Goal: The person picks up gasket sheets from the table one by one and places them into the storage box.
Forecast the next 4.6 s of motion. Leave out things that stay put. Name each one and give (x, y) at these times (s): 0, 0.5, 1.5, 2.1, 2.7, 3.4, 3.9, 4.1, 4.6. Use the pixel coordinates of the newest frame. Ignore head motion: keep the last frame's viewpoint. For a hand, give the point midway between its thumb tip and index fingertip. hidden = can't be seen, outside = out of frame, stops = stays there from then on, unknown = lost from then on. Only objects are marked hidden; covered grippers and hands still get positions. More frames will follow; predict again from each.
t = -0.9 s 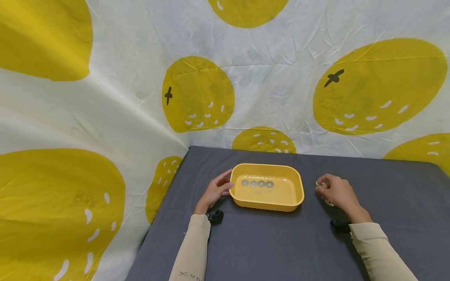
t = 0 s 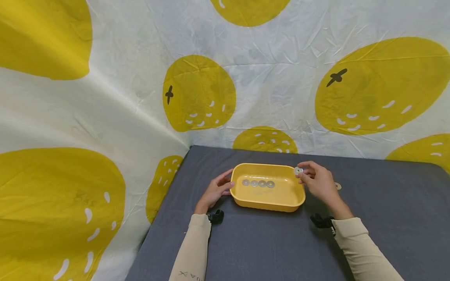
round metal washer: (299, 171) (286, 173) (279, 180) (279, 182) stops
right hand: (304, 171) (292, 172) (282, 180) (283, 182) (285, 181) (286, 175) (330, 172) (342, 179) (344, 185)

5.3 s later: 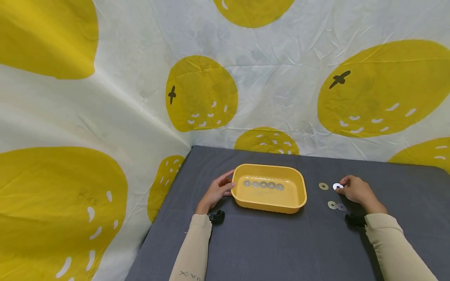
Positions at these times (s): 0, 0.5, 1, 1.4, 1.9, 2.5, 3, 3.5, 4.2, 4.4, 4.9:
round metal washer: (337, 187) (338, 187) (330, 179) (319, 174) (302, 174) (269, 177) (256, 180) (249, 182) (250, 190) stops
right hand: (347, 189) (345, 187) (336, 179) (326, 174) (309, 174) (275, 177) (261, 179) (255, 181) (255, 189) stops

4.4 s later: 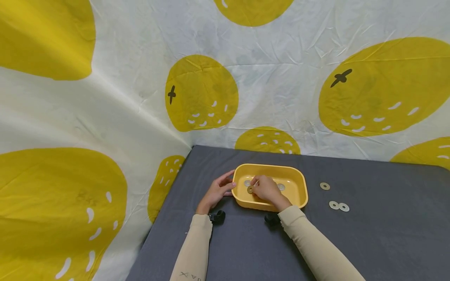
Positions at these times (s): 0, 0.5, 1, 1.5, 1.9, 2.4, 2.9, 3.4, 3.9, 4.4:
round metal washer: (344, 207) (344, 207) (344, 207) (344, 207) (344, 207) (344, 206) (346, 206) (340, 198) (327, 187) (309, 184)
right hand: (256, 188) (258, 189) (267, 173) (332, 178) (349, 200) (350, 207) (350, 207) (343, 198) (331, 188) (314, 184)

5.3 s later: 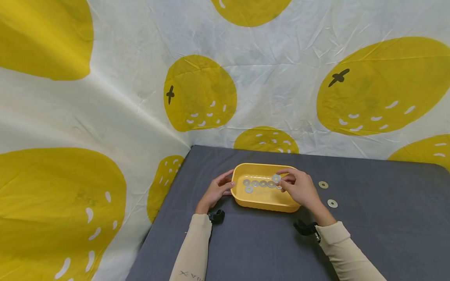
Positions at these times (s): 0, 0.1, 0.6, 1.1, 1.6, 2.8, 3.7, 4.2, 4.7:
round metal washer: (276, 179) (273, 179) (261, 182) (259, 185) (260, 188) stops
right hand: (283, 179) (280, 179) (267, 182) (266, 185) (265, 188) (282, 170) (338, 199) (339, 204) (340, 204)

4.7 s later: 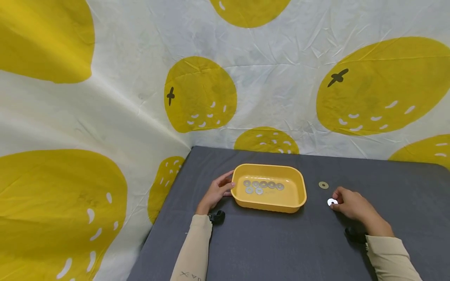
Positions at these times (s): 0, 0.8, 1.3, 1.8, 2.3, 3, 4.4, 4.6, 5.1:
round metal washer: (333, 202) (331, 200) (326, 195) (318, 190) (309, 186) (291, 189) (272, 190) stops
right hand: (340, 204) (338, 201) (331, 195) (324, 190) (315, 186) (297, 190) (278, 188) stops

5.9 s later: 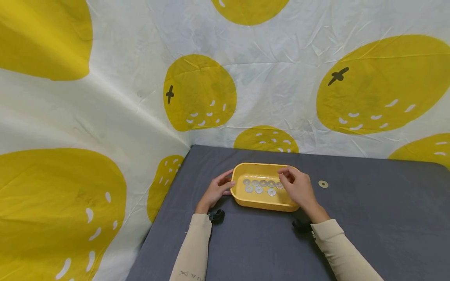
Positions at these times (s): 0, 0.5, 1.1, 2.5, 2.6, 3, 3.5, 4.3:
round metal washer: (323, 184) (323, 184) (323, 183) (323, 183) (323, 184) (321, 184) (316, 175) (294, 170)
right hand: (285, 175) (327, 171) (330, 184) (329, 185) (329, 184) (326, 184) (321, 174) (301, 169)

